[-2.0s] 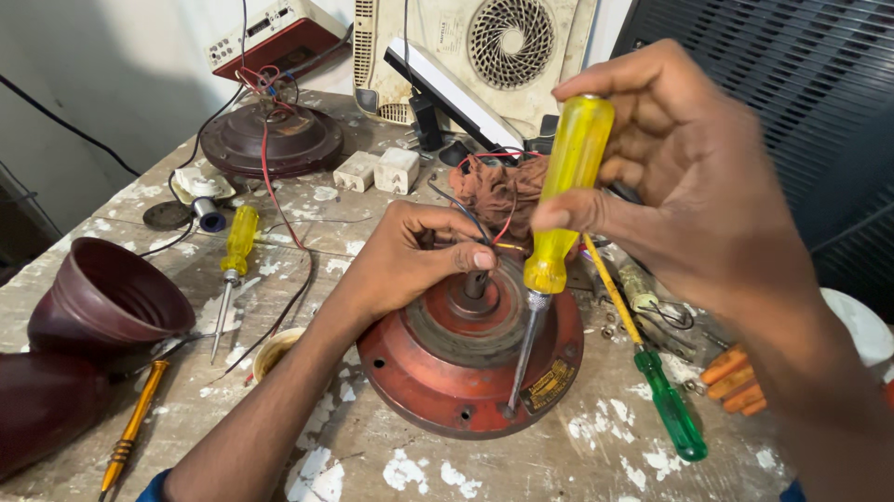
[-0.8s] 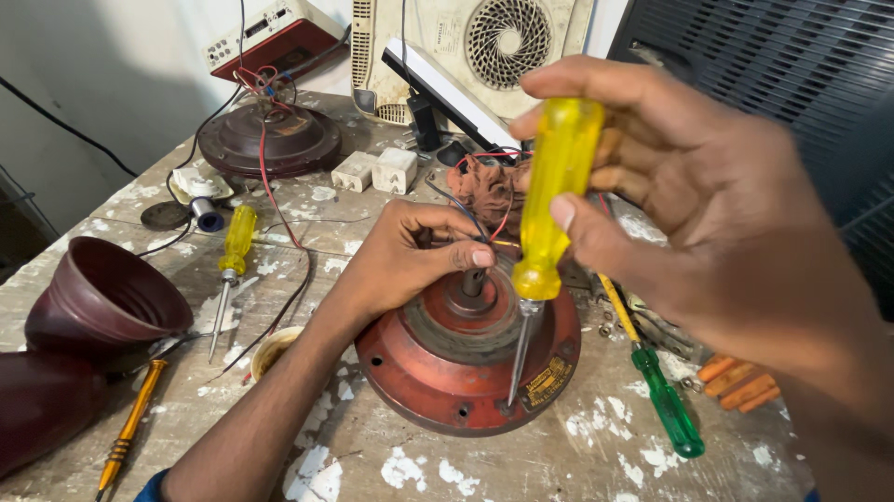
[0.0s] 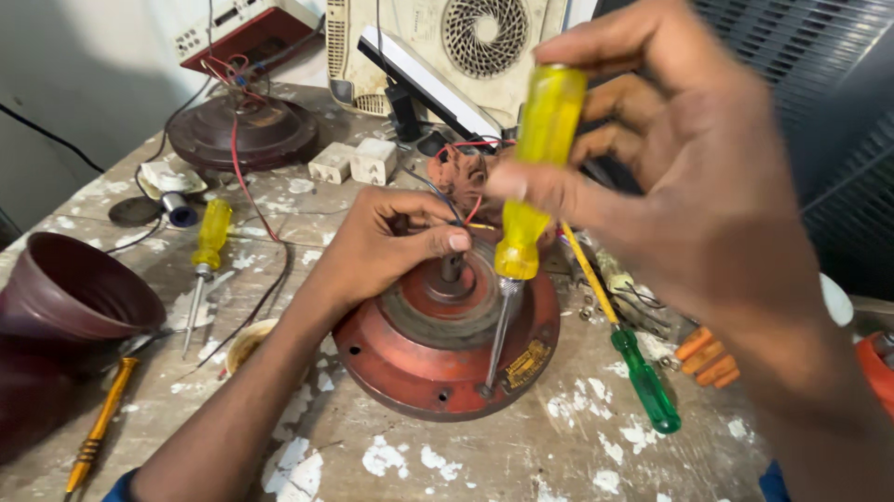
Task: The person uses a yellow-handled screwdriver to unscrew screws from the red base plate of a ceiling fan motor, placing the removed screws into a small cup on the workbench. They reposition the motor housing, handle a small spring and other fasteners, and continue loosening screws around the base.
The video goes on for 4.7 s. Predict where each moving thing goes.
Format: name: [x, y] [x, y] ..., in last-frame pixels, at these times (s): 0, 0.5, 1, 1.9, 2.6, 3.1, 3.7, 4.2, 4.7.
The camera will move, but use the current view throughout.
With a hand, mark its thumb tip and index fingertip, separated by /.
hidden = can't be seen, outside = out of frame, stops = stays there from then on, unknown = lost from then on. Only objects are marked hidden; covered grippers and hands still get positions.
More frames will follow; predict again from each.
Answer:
large yellow-handled screwdriver: [528, 216] [544, 221] [561, 228] [541, 230] [556, 234] [541, 223] [555, 215] [553, 212] [552, 207]
short metal screw with spring washer: [486, 392] [491, 390] [491, 387] [495, 389] [495, 388] [495, 386] [495, 385] stops
left hand: [460, 241]/[458, 238] [461, 242]/[459, 241] [462, 244]/[458, 244] [461, 241]/[457, 243] [463, 242]/[457, 242] [465, 241]/[458, 241] [493, 312]/[420, 304] [488, 324]/[426, 307] [492, 343]/[512, 296]
right hand: [508, 176]/[546, 55] [526, 185]/[543, 67] [556, 170]/[596, 76] [548, 195]/[551, 67] [541, 195]/[564, 73] [540, 202]/[540, 67] [564, 190]/[550, 71] [551, 202]/[549, 68] [541, 210]/[550, 63]

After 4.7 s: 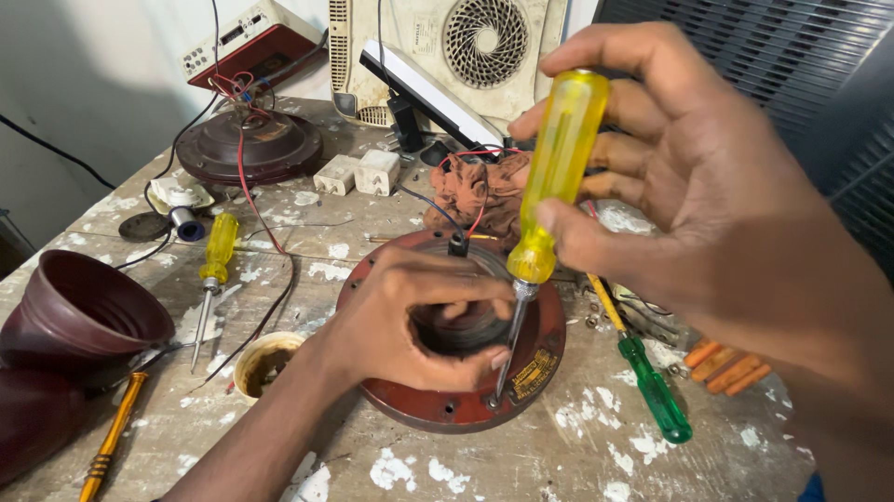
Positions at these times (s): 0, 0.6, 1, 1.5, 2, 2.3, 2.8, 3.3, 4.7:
large yellow-handled screwdriver: [543, 223] [549, 223] [545, 226] [560, 230] [570, 231] [573, 238] [664, 183] [666, 186] [680, 187]
left hand: [490, 360]/[510, 311] [483, 379]/[492, 343] [468, 425]/[505, 373] [468, 431]/[492, 392] [470, 429]/[499, 394] [474, 425]/[497, 394] [481, 416]/[493, 395] [487, 434]/[491, 378] [471, 414]/[481, 397]
right hand: [532, 227]/[537, 78] [545, 211]/[550, 62] [539, 220]/[532, 53] [545, 223]/[531, 53] [567, 219]/[545, 70] [560, 206]/[547, 77] [659, 104]/[665, 67] [654, 105]/[681, 43] [674, 109]/[689, 45]

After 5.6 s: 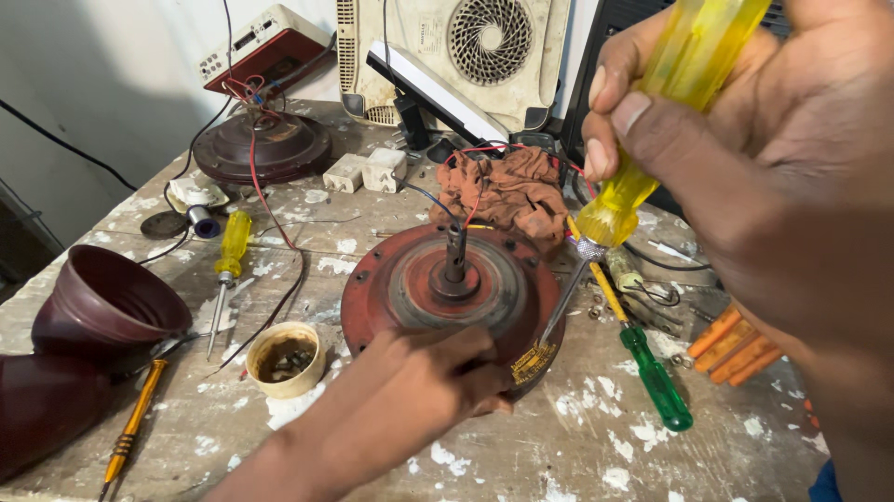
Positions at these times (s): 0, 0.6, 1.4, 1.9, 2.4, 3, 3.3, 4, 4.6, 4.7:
large yellow-handled screwdriver: [637, 173] [642, 172] [642, 175] [634, 181] [632, 185] [639, 185] [643, 181] [595, 211] [605, 317] [604, 314]
left hand: [486, 413]/[489, 388] [479, 396]/[491, 370] [473, 423]/[438, 387] [459, 391]/[504, 383] [478, 396]/[490, 365] [497, 390]/[477, 352] [503, 385]/[484, 344] [475, 396]/[476, 364] [488, 405]/[481, 386] [494, 408]/[486, 385]
right hand: [621, 102]/[634, 38] [630, 100]/[629, 82] [628, 97]/[642, 20] [619, 105]/outside [615, 117]/[630, 47] [623, 109]/[645, 23] [625, 111]/[647, 2] [572, 182]/[574, 87] [537, 377]/[512, 352] [528, 371]/[508, 351]

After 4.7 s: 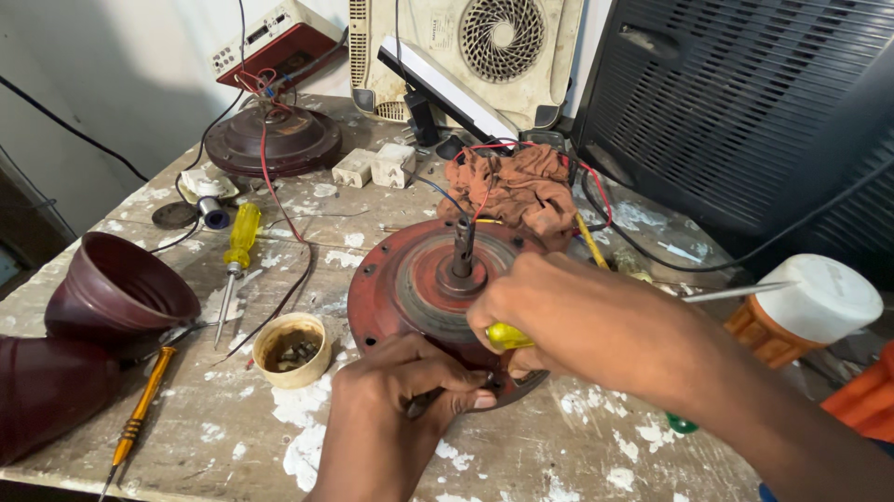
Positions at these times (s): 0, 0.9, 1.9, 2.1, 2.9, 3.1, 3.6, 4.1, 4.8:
large yellow-handled screwdriver: [594, 315] [613, 320] [627, 348] [626, 345] [628, 358] [627, 357] [623, 353] [589, 332] [590, 332]
short metal screw with spring washer: [493, 381] [500, 372] [498, 372] [497, 371] [488, 369] [486, 368] [480, 367] [454, 320] [320, 290]
left hand: [484, 403]/[477, 381] [503, 393]/[486, 368] [498, 399]/[479, 384] [498, 399]/[477, 382] [497, 398]/[476, 383] [486, 403]/[473, 375] [477, 378]/[468, 371] [449, 344]/[426, 330] [307, 315]/[295, 287]
right hand: [519, 369]/[499, 348] [525, 373]/[501, 344] [535, 403]/[518, 377] [524, 397]/[496, 361] [534, 419]/[491, 366] [532, 417]/[494, 365] [538, 385]/[496, 333] [464, 315]/[442, 308] [464, 315]/[442, 286]

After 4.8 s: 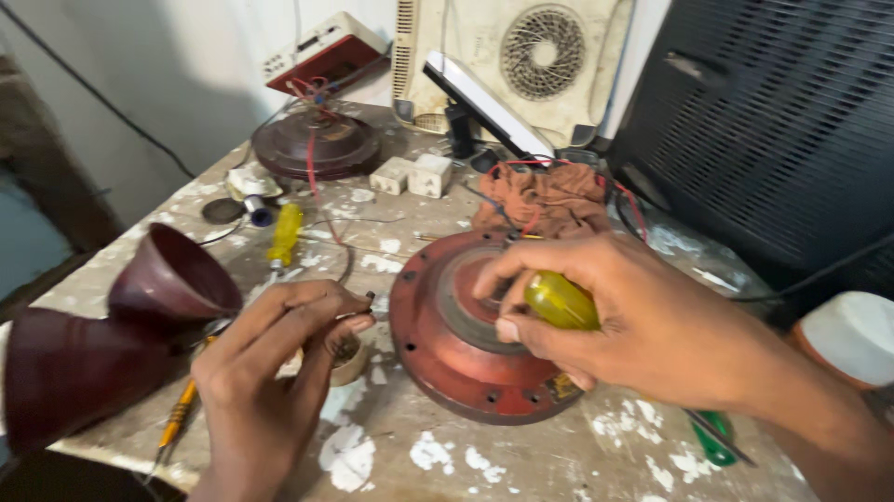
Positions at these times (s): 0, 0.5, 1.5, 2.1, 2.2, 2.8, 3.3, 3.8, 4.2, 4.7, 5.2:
large yellow-handled screwdriver: [626, 360] [622, 355] [762, 244] [735, 190] [707, 203] [705, 198] [708, 199] [710, 199] [704, 195] [715, 216] [713, 196]
small dark metal screw: hidden hidden hidden hidden hidden [614, 353] [615, 346] [617, 347] [615, 345] [629, 339] [629, 338]
left hand: [354, 322]/[346, 296] [358, 344]/[368, 327] [520, 372]/[512, 337] [608, 405]/[599, 324] [601, 373]/[604, 301] [602, 330]/[622, 316] [596, 336]/[626, 299] [604, 336]/[629, 304] [600, 335]/[625, 303] [618, 341]/[639, 298] [635, 334]/[626, 326]
right hand: [503, 335]/[482, 304] [510, 340]/[497, 305] [753, 125]/[720, 128] [752, 96]/[752, 79] [688, 113]/[691, 99] [694, 99]/[704, 84] [713, 96]/[716, 84] [710, 99]/[714, 84] [697, 125]/[709, 87] [745, 174]/[676, 77] [700, 147]/[746, 67]

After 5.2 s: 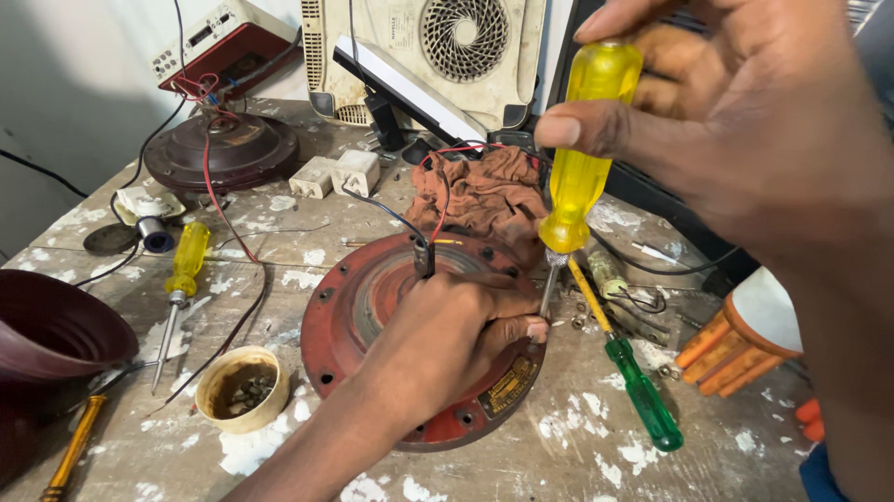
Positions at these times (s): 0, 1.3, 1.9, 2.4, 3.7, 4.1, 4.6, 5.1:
left hand: [540, 332]/[534, 323] [529, 344]/[536, 321] [519, 354]/[535, 331] [509, 347]/[530, 329] stops
right hand: [556, 131]/[588, 37] [586, 95]/[609, 19] [559, 158]/[553, 55] [573, 134]/[594, 52] [572, 142]/[588, 51] [568, 165]/[579, 46] [539, 162]/[541, 52] [572, 145]/[561, 39]

